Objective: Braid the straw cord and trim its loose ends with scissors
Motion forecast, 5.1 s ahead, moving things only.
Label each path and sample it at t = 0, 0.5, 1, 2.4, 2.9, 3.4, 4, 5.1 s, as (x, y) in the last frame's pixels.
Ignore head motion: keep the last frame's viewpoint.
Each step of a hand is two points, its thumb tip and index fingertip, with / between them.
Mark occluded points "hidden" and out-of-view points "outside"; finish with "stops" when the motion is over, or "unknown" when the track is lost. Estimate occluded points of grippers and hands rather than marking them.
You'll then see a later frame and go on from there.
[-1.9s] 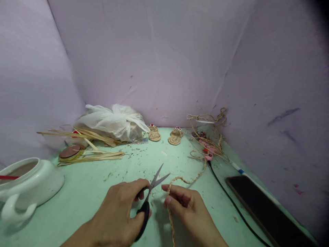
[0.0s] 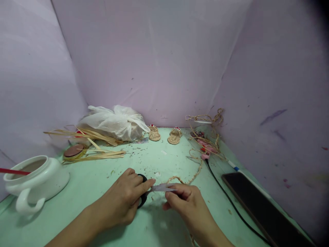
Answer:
black-handled scissors: (153, 188) (143, 174) (154, 195) (144, 175) (149, 183) (159, 196) (152, 185) (159, 195)
braided straw cord: (174, 179) (170, 178) (175, 176) (166, 180) (166, 182) (172, 181) (173, 180) (177, 176)
left hand: (134, 196)/(157, 184) (137, 185)/(150, 174) (141, 206)/(160, 184) (144, 188)/(149, 179) (163, 196)/(154, 183) (167, 214)/(157, 198) (149, 200)/(156, 189) (150, 209)/(164, 196)
right hand: (166, 194)/(159, 201) (163, 190)/(158, 187) (163, 193)/(156, 194) (159, 192)/(156, 183) (162, 191)/(157, 182) (163, 187)/(170, 172) (164, 187)/(164, 183) (162, 192)/(158, 185)

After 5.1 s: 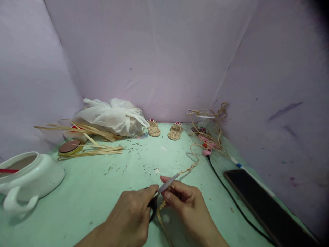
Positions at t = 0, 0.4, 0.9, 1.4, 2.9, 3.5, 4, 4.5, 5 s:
black-handled scissors: (158, 193) (153, 188) (152, 190) (149, 183) (154, 194) (144, 180) (146, 188) (150, 195) (147, 184)
braided straw cord: (177, 175) (166, 180) (164, 184) (166, 183) (172, 190) (167, 186) (163, 186) (167, 192) (168, 185)
left hand: (149, 209)/(163, 195) (164, 205)/(160, 190) (160, 207)/(158, 190) (159, 196)/(152, 182) (141, 211)/(162, 191) (154, 193)/(151, 181) (157, 199)/(149, 186) (154, 210)/(155, 195) (148, 198)/(150, 182)
right hand: (162, 191)/(157, 183) (157, 194)/(157, 176) (160, 192)/(160, 189) (161, 193)/(162, 187) (165, 192)/(169, 190) (163, 189)/(165, 187) (167, 183)/(163, 184) (168, 182)/(169, 195) (171, 180)/(171, 183)

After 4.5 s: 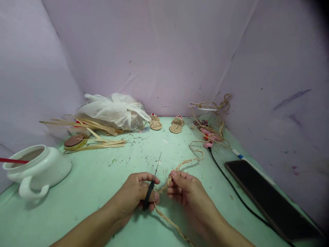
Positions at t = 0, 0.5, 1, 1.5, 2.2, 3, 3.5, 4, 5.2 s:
black-handled scissors: (152, 183) (150, 173) (156, 180) (153, 180) (152, 182) (155, 175) (157, 177) (159, 182) (157, 180)
braided straw cord: (169, 180) (169, 174) (176, 169) (177, 170) (178, 169) (173, 173) (174, 176) (182, 169) (181, 168)
left hand: (157, 196)/(157, 184) (151, 186)/(152, 172) (139, 190)/(156, 171) (135, 191)/(154, 173) (129, 191)/(154, 176) (162, 194)/(159, 176) (164, 193)/(161, 179) (144, 191)/(158, 172) (142, 194)/(157, 172)
right hand: (169, 171)/(170, 182) (173, 169)/(172, 172) (172, 172)/(172, 172) (173, 170)/(176, 175) (174, 169)/(178, 176) (166, 172)/(167, 178) (166, 176)/(167, 183) (173, 172)/(172, 171) (173, 166)/(175, 173)

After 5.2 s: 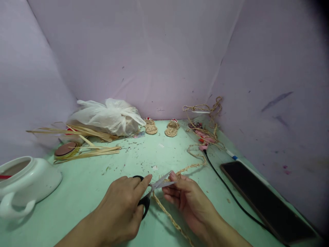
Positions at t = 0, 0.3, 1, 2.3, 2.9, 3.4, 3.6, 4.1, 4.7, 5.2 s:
black-handled scissors: (153, 188) (152, 189) (152, 186) (147, 183) (146, 184) (146, 185) (145, 187) (146, 186) (150, 190) (150, 185)
braided straw cord: (176, 174) (177, 175) (176, 174) (171, 176) (171, 176) (172, 176) (171, 177) (167, 181) (167, 181) (156, 197)
left hand: (136, 204)/(152, 179) (138, 203)/(153, 181) (138, 206)/(150, 178) (129, 198)/(151, 175) (126, 198)/(151, 179) (125, 196)/(150, 183) (126, 194)/(148, 188) (157, 205)/(152, 189) (162, 213)/(157, 196) (156, 193)/(158, 186)
right hand: (168, 172)/(171, 179) (168, 173)/(171, 180) (169, 171)/(173, 179) (172, 170)/(173, 175) (171, 169)/(172, 177) (171, 169)/(173, 176) (172, 169)/(173, 176) (156, 183)/(157, 191) (163, 180)/(164, 177) (141, 240)/(134, 246)

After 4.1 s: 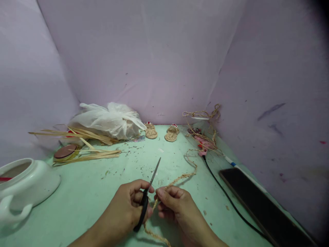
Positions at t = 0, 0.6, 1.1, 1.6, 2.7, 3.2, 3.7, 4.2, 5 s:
black-handled scissors: (147, 191) (151, 196) (151, 191) (132, 156) (149, 189) (148, 188) (148, 191) (145, 188) (154, 204)
braided straw cord: (168, 187) (168, 187) (157, 203) (141, 187) (161, 177) (158, 177) (157, 179) (160, 180) (164, 182)
left hand: (157, 211)/(153, 195) (163, 220)/(157, 202) (157, 199)/(158, 192) (138, 165)/(134, 155) (140, 204)/(150, 180) (138, 205)/(149, 178) (135, 209)/(150, 183) (136, 200)/(148, 198) (164, 226)/(160, 207)
right hand: (157, 189)/(158, 197) (164, 186)/(165, 183) (141, 246)/outside (144, 214)/(145, 217) (161, 187)/(158, 185) (160, 189)/(157, 189) (158, 192)/(154, 192) (160, 189)/(156, 184) (161, 188)/(162, 188)

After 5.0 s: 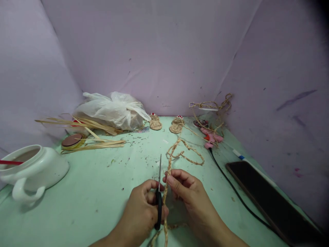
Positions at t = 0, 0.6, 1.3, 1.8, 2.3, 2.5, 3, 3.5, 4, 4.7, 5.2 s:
black-handled scissors: (159, 192) (155, 178) (152, 181) (153, 182) (153, 184) (154, 185) (152, 175) (152, 178) (152, 178) (149, 172) (154, 177)
left hand: (168, 212)/(165, 195) (143, 191)/(157, 169) (137, 194)/(157, 175) (139, 198)/(157, 185) (138, 200)/(155, 185) (140, 200)/(154, 194) (137, 190)/(153, 170) (138, 191)/(155, 167) (137, 193)/(155, 168) (139, 184)/(153, 177) (137, 191)/(156, 170)
right hand: (166, 177)/(167, 177) (166, 181)/(164, 172) (163, 185)/(162, 179) (164, 184)/(163, 188) (163, 188)/(157, 188) (164, 185)/(163, 192) (164, 184)/(165, 179) (164, 187)/(158, 177) (164, 188)/(156, 179) (164, 181)/(162, 174) (165, 183)/(166, 177)

